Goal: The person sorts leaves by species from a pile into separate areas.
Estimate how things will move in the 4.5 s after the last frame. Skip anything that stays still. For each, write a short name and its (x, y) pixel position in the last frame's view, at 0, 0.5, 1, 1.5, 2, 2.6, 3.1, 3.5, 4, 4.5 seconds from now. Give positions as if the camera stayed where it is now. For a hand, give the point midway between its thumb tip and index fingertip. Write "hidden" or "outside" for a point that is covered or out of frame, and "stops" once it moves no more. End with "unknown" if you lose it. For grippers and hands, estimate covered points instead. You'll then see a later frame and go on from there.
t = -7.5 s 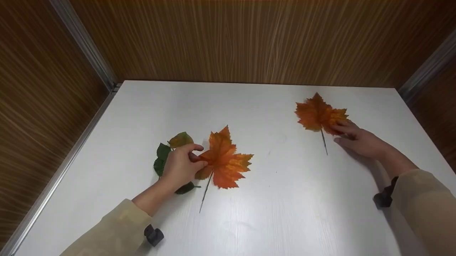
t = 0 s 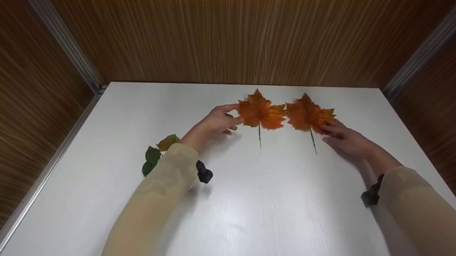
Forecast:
small yellow-green oval leaf: (167, 142) (167, 142) (167, 142) (167, 142) (167, 142) (167, 142) (169, 141) (170, 141) (168, 138) (165, 126)
left hand: (246, 111) (220, 104) (184, 110) (161, 125) (160, 135) (164, 140) (165, 143) (165, 142) (164, 143) (162, 136)

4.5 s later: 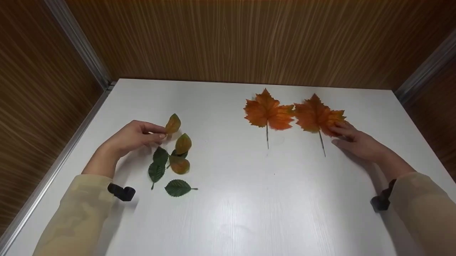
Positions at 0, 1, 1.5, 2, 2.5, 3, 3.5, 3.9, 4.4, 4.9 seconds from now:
small yellow-green oval leaf: (173, 124) (205, 121) (229, 126) (259, 135) (283, 139) (292, 143) (297, 147) stops
left hand: (170, 134) (201, 133) (227, 142) (258, 153) (287, 159) (301, 163) (308, 166) stops

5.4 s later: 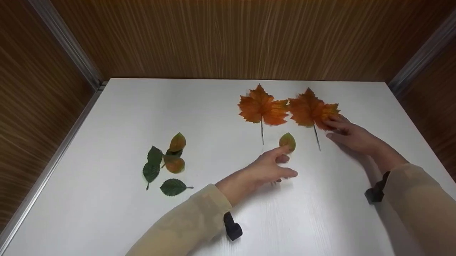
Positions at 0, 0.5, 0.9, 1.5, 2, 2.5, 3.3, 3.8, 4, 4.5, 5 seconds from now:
small yellow-green oval leaf: (287, 142) (287, 142) (287, 141) (289, 152) stops
left hand: (299, 157) (303, 157) (303, 156) (302, 170) (303, 170) (302, 169) (285, 157) (252, 137) (234, 129) (189, 119) (180, 127)

